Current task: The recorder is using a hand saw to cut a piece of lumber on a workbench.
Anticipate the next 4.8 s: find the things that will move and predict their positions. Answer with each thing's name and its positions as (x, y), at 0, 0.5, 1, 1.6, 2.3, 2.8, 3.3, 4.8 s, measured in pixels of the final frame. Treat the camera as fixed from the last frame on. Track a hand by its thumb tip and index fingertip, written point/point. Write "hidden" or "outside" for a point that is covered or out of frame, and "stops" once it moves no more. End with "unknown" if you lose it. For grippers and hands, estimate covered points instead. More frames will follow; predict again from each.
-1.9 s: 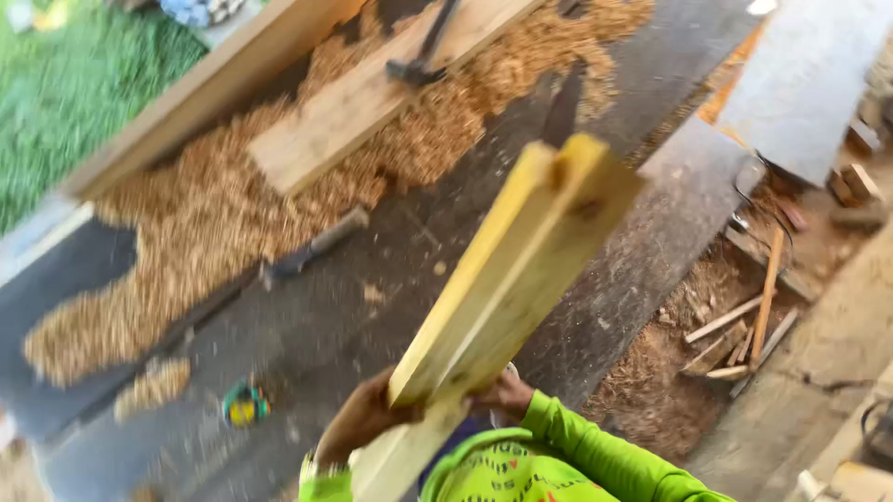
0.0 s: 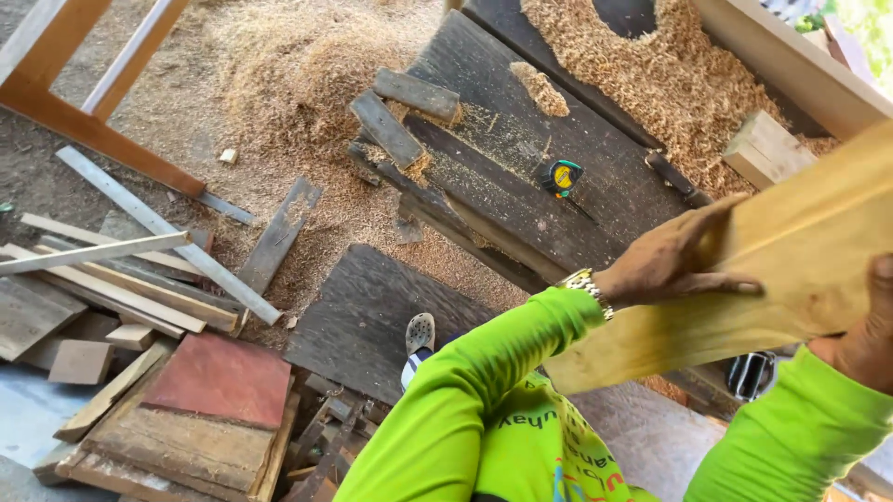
long wooden beam: (754, 272) (587, 153) (578, 209) (608, 220) (580, 216) (582, 205) (566, 219) (544, 193)
left hand: (747, 297)/(742, 196) (636, 236)/(623, 201) (547, 178)/(531, 170) (556, 171)/(541, 179) (510, 152)/(502, 158) (459, 142)/(481, 103) (336, 184)/(338, 184) (596, 215)/(614, 191)

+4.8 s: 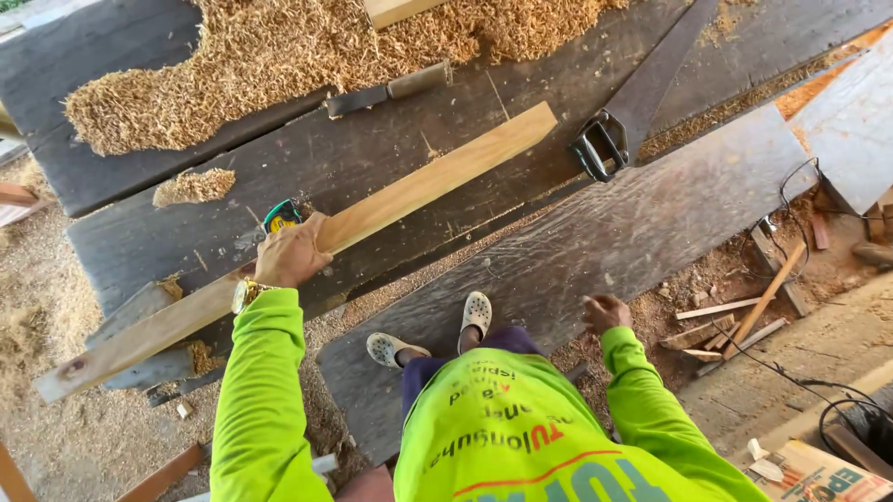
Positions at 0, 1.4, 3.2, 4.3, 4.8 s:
long wooden beam: (318, 240) (370, 207) (325, 236) (377, 211) (364, 220)
hand saw with black handle: (653, 81) (653, 81) (625, 312) (246, 333) (301, 347)
left hand: (331, 255)/(319, 220) (337, 239)/(329, 218) (350, 373)/(342, 375) (89, 362)/(86, 349) (96, 362)/(80, 355)
right hand: (586, 299)/(590, 299) (552, 278)/(550, 274) (607, 323)/(621, 318) (315, 443)/(307, 404) (330, 436)/(326, 401)

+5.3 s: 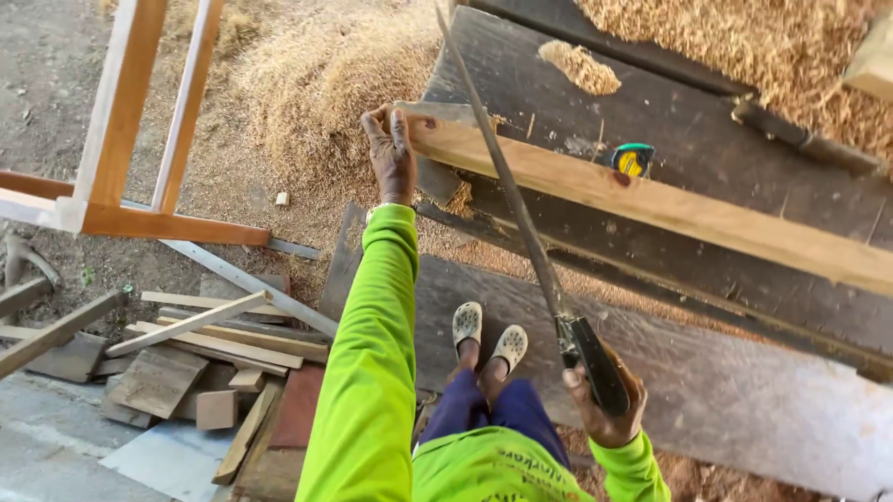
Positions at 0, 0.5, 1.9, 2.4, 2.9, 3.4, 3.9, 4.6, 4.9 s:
long wooden beam: (656, 204) (642, 202) (632, 203) (633, 202) stops
hand saw with black handle: (519, 216) (461, 182) (453, 184) (461, 204) (493, 269) (477, 237) (456, 182) (494, 270) (503, 285)
right hand: (571, 370)/(588, 338) (503, 294)/(515, 249) (491, 300)/(505, 255) (506, 323)/(518, 280) (545, 386)/(554, 342) (528, 345)/(537, 305) (487, 278)/(498, 238) (549, 387)/(558, 343) (557, 401)/(565, 361)

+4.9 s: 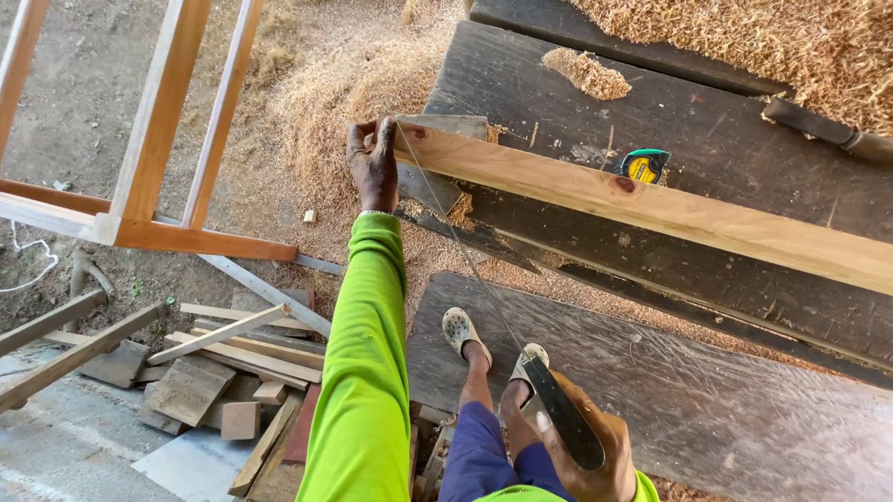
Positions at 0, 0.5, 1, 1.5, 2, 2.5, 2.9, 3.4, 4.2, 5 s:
hand saw with black handle: (486, 286) (476, 263) (431, 184) (478, 276) (428, 179) (465, 252) (460, 233) (441, 203) (422, 168) (422, 171)
right hand: (540, 414)/(550, 370) (527, 385)/(536, 343) (469, 285)/(475, 242) (533, 411)/(542, 366) (466, 277)/(471, 237) (513, 378)/(517, 330) (505, 348)/(511, 307) (481, 315)/(491, 274) (457, 268)/(463, 225) (458, 264)/(461, 224)

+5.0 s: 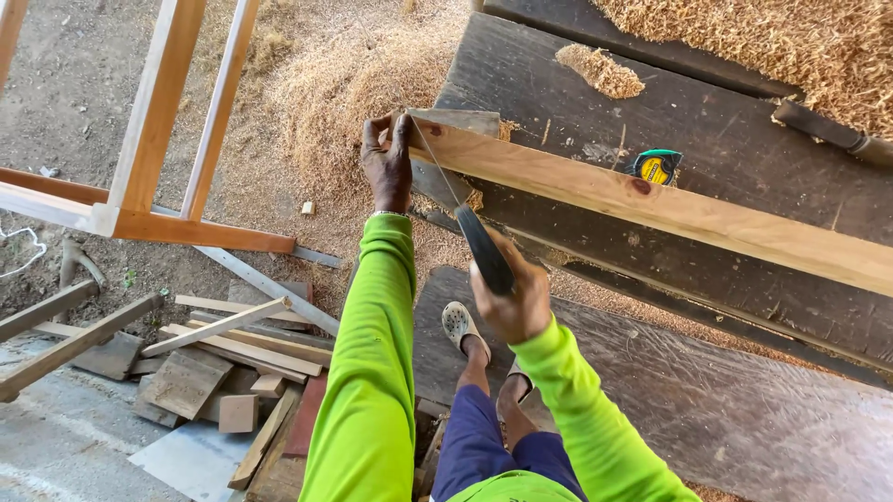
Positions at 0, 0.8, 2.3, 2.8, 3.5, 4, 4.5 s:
hand saw with black handle: (442, 174) (468, 228) (493, 271) (433, 166) (470, 230) (470, 232) (444, 187)
right hand: (476, 269)/(481, 229) (513, 338)/(517, 300) (535, 391)/(540, 348) (467, 256)/(470, 216) (513, 339)/(519, 302) (512, 343)/(515, 302) (480, 280)/(486, 241)

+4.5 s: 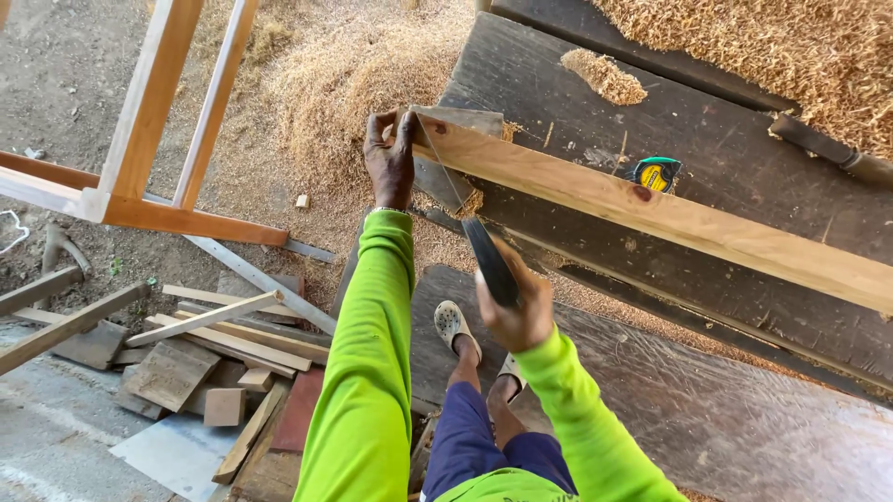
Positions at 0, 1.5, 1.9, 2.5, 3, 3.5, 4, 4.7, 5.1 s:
hand saw with black handle: (451, 184) (496, 283) (422, 142) (396, 101) (419, 130) (493, 251) (441, 164) (482, 232) (443, 167)
left hand: (408, 113)/(405, 116) (410, 113)/(406, 117) (408, 116)/(405, 120) (419, 158)/(391, 111) (405, 116)/(397, 103) stops
right hand: (484, 279)/(491, 240) (536, 399)/(547, 361) (451, 229)/(456, 196) (444, 239)/(463, 181) (458, 235)/(470, 204) (540, 385)/(551, 355) (487, 273)/(492, 247) (533, 368)/(538, 345) (489, 270)/(493, 246)

